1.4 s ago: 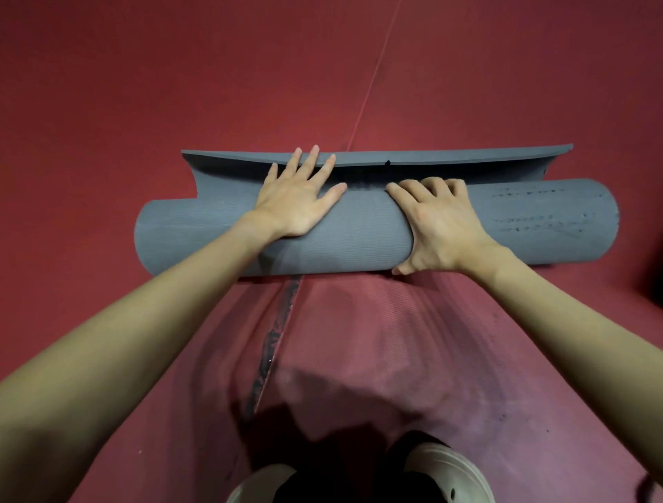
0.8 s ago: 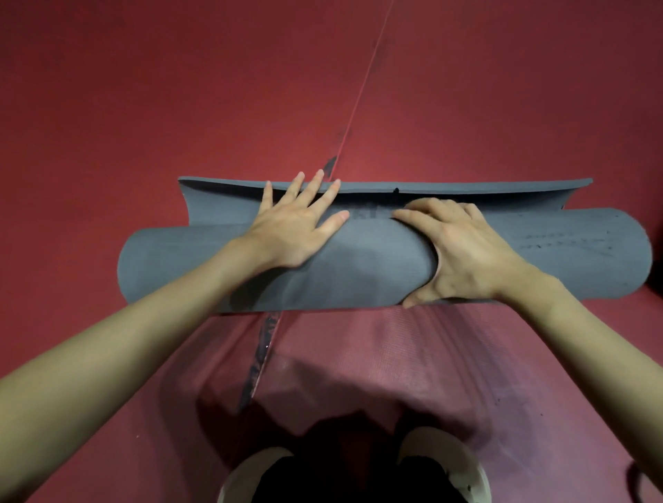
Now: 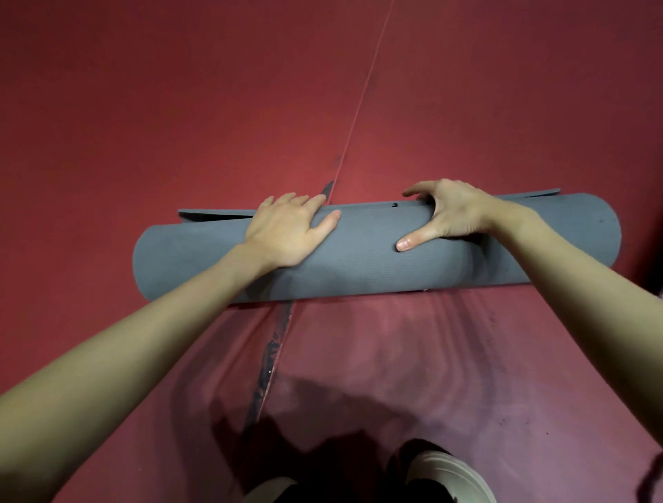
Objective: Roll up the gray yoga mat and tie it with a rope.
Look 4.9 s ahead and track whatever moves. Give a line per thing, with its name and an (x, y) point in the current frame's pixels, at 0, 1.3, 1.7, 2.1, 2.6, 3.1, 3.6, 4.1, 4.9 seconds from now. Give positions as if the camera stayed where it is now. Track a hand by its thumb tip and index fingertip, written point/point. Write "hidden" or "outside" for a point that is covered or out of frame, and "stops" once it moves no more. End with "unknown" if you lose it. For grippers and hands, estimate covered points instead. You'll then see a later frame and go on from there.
gray yoga mat: (377, 249) (381, 271) (390, 278) (408, 275) (396, 238) (392, 50) hidden hidden outside
black rope loop: (651, 479) (651, 479) outside outside (522, 276) (562, 53) hidden hidden hidden
left hand: (337, 214)/(321, 197) (537, 300)/(504, 218) (549, 323)/(548, 209) (550, 317)/(544, 221) (587, 241)/(563, 95) outside unknown
right hand: (396, 247)/(396, 200) (613, 328)/(652, 301) (648, 442)/outside (630, 440)/outside (660, 187)/(640, 196) outside unknown

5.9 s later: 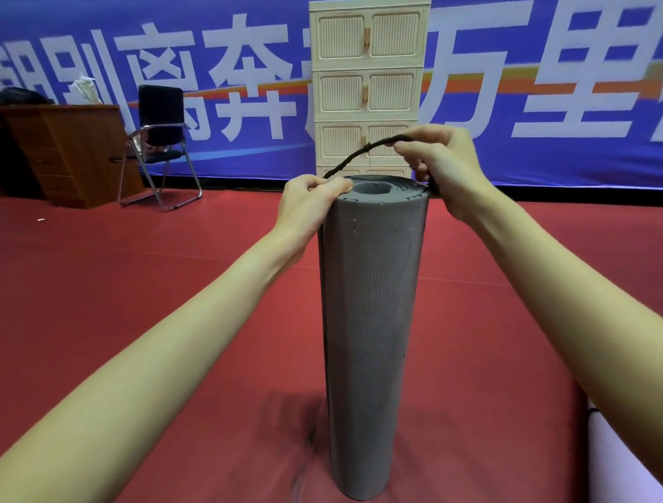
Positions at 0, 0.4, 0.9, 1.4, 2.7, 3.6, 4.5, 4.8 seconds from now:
gray yoga mat: (370, 332) (367, 330) (366, 332) (363, 334) (368, 320) (368, 320) (371, 208) (371, 213)
black rope loop: (368, 148) (369, 175) (369, 185) (358, 208) (367, 270) (369, 363) (356, 267) (354, 281)
left hand: (355, 179)/(345, 193) (340, 168)/(334, 192) (354, 202)/(322, 197) (353, 219)/(313, 211) (308, 245)/(311, 273) (319, 344)/(312, 363) (346, 158)/(346, 187) (356, 203)/(333, 209)
right hand: (399, 148)/(391, 143) (372, 208)/(392, 171) (373, 203)/(409, 187) (375, 216)/(400, 214) (416, 255)/(431, 264) (411, 344)/(417, 357) (390, 229)/(409, 189) (366, 263)/(414, 202)

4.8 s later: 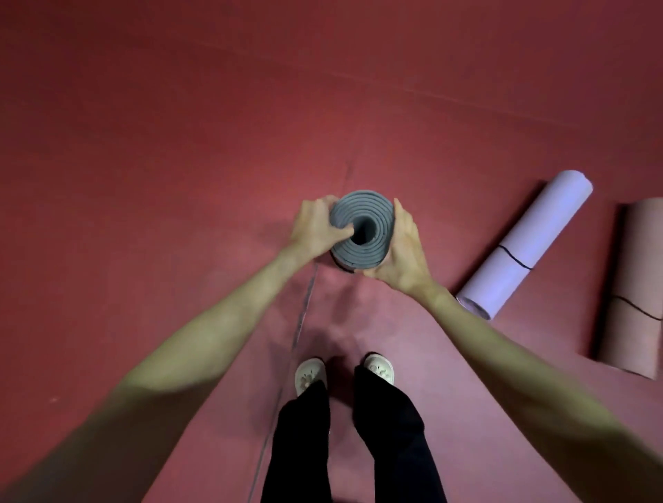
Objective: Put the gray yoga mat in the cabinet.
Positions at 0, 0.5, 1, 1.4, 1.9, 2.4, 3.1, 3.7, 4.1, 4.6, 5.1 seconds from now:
gray yoga mat: (362, 234) (325, 228) outside outside outside outside outside outside outside outside outside
black rope loop: (347, 270) (304, 329) (149, 158) outside outside outside outside outside outside outside outside
left hand: (354, 227)/(342, 212) (296, 199)/(287, 178) unknown
right hand: (352, 273)/(397, 203) (316, 319)/(380, 150) outside outside outside outside outside outside outside outside outside

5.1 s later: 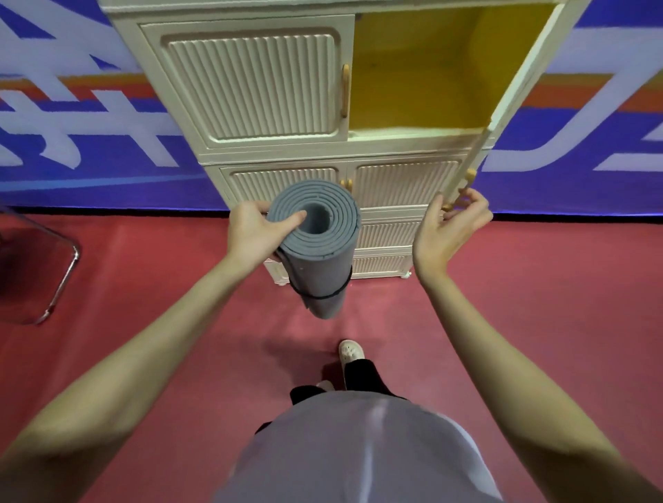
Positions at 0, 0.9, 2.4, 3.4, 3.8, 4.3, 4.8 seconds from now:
gray yoga mat: (318, 251) (342, 226) (267, 192) (362, 131) (373, 147) (368, 157) (392, 151)
black rope loop: (320, 297) (397, 268) (288, 187) (394, 104) (398, 118) (397, 114) (407, 103)
cream ribbed cabinet door: (502, 114) (516, 112) stops
left hand: (304, 212)/(293, 220) (297, 195)/(293, 209) (25, 276)/(67, 264) (232, 147)/(276, 163) (245, 173)/(295, 187) (264, 186)/(299, 205) (317, 102)/(326, 108)
right hand: (442, 199)/(457, 195) (392, 230)/(367, 251) (306, 122)/(320, 177) (414, 62)/(415, 112) (402, 100)/(409, 126) (359, 122)/(399, 152) (385, 120)/(397, 144)

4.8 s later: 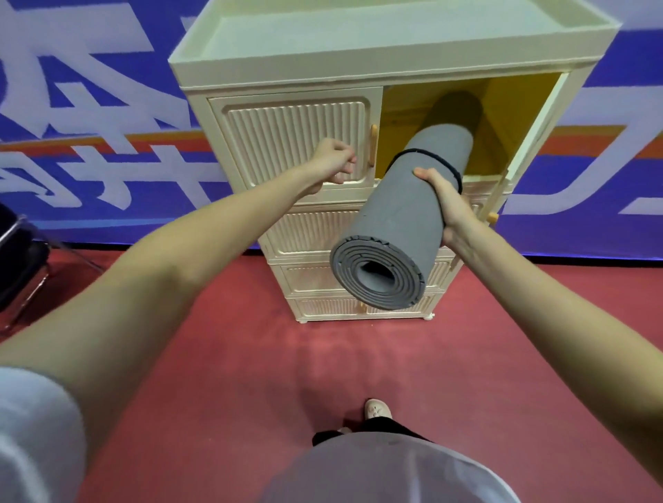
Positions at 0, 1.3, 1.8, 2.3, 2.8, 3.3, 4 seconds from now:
gray yoga mat: (416, 197) (417, 205) (405, 188) (396, 181) (401, 182) (398, 174) (388, 162)
black rope loop: (430, 157) (430, 168) (418, 169) (405, 167) (391, 177) (381, 163) (385, 160)
cream ribbed cabinet door: (297, 140) (267, 184) (209, 207) (193, 202) (177, 200) stops
left hand: (349, 156)/(357, 160) (309, 237)/(304, 241) (181, 260)/(196, 262) (113, 265)/(131, 267) (339, 235)/(292, 207) (329, 245)/(304, 187) (317, 213)/(304, 172)
right hand: (411, 171)/(420, 191) (409, 181)/(427, 198) (382, 160)/(437, 194) (363, 159)/(415, 192) (351, 179)/(391, 196) (388, 171)/(410, 175) (409, 183)/(396, 129)

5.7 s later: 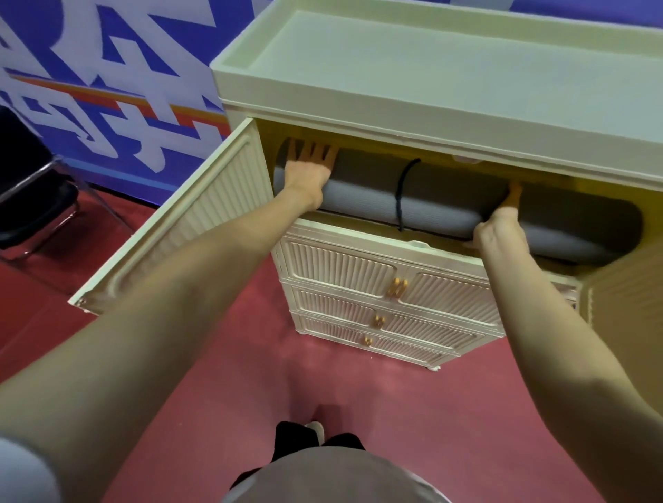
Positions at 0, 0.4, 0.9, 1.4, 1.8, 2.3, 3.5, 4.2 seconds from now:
gray yoga mat: (440, 199) (433, 211) (436, 214) (435, 224) stops
black rope loop: (401, 193) (393, 202) (393, 204) (393, 204) (393, 204) (393, 204) (393, 204) hidden
cream ribbed cabinet door: (627, 316) (627, 316) (627, 316) (627, 316) (627, 316) (627, 316) (630, 306) (567, 244)
cream ribbed cabinet door: (186, 213) (186, 213) (186, 213) (186, 213) (186, 213) (186, 213) (275, 215) (339, 186)
left hand: (313, 199)/(333, 145) (314, 207)/(332, 160) (314, 208)/(332, 160) (325, 233)/(335, 186) (335, 263)/(335, 229) (270, 355)/(261, 334) (304, 353)/(289, 334) (417, 243)/(414, 252)
right hand: (523, 183)/(520, 232) (493, 194)/(496, 232) (497, 229)/(517, 242) (506, 288)/(539, 276) (511, 322)/(529, 297) (481, 410)/(489, 399) (500, 387)/(527, 382) (449, 263)/(448, 264)

